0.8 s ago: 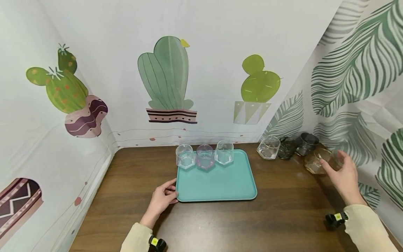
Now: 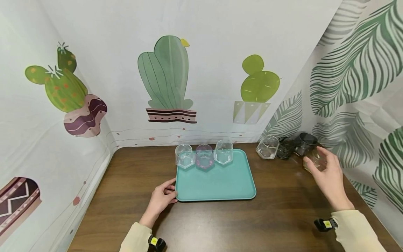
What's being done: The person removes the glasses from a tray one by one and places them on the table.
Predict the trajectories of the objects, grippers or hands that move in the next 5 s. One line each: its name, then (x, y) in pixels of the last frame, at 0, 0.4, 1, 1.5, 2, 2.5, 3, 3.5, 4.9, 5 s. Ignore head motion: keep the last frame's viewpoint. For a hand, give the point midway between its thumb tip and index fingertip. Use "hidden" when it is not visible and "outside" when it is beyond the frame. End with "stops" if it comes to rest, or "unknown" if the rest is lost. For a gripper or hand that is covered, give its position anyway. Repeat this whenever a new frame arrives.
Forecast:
clear hexagonal glass: (224, 153) (224, 153) (224, 153) (224, 153) (224, 153) (224, 152) (225, 153) (229, 156) (259, 163) (262, 163)
right hand: (314, 153) (295, 152) (263, 150) (244, 149) (232, 148) (227, 148) (228, 149) (232, 152) (264, 160) (268, 160)

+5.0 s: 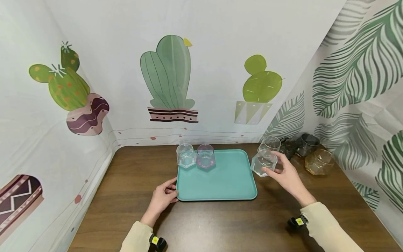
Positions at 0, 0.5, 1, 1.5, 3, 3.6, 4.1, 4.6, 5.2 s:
clear hexagonal glass: (264, 163) (283, 163) (296, 164) stops
right hand: (269, 161) (289, 161) (303, 162) (305, 162) (307, 163) (302, 160) (278, 156) (250, 158) (225, 157)

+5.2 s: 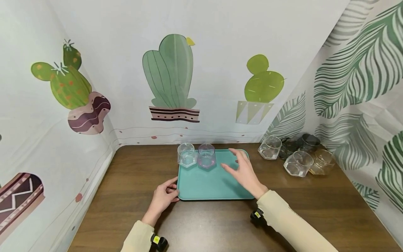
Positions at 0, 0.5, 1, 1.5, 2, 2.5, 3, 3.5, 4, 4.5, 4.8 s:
purple hexagonal glass: (207, 156) (207, 156) (207, 156) (207, 156) (210, 159) (219, 164) (231, 166) (244, 165) (260, 164) (272, 164) (274, 165)
right hand: (227, 157) (215, 154) (209, 152) (208, 154) (211, 156) (220, 161) (233, 163) (249, 162) (265, 162) (277, 162) (279, 163)

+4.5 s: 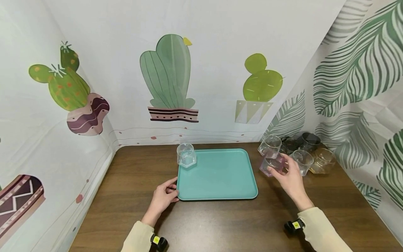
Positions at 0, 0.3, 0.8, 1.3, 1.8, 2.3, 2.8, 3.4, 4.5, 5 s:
right hand: (277, 162) (279, 163) (282, 163) (284, 164) (285, 164) (281, 162) (256, 159) (226, 154) (190, 151) (187, 152)

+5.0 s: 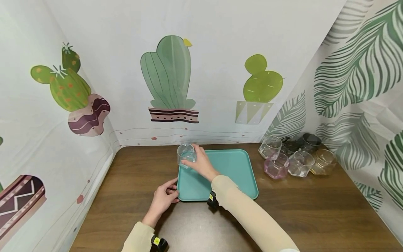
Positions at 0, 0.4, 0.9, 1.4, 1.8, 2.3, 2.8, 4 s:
pale blue clear hexagonal glass: (186, 155) (188, 156) (194, 161) (209, 165) (222, 168) (240, 173) (261, 179) hidden
right hand: (187, 152) (187, 153) (194, 157) (209, 162) (222, 165) (242, 171) (264, 177) unknown

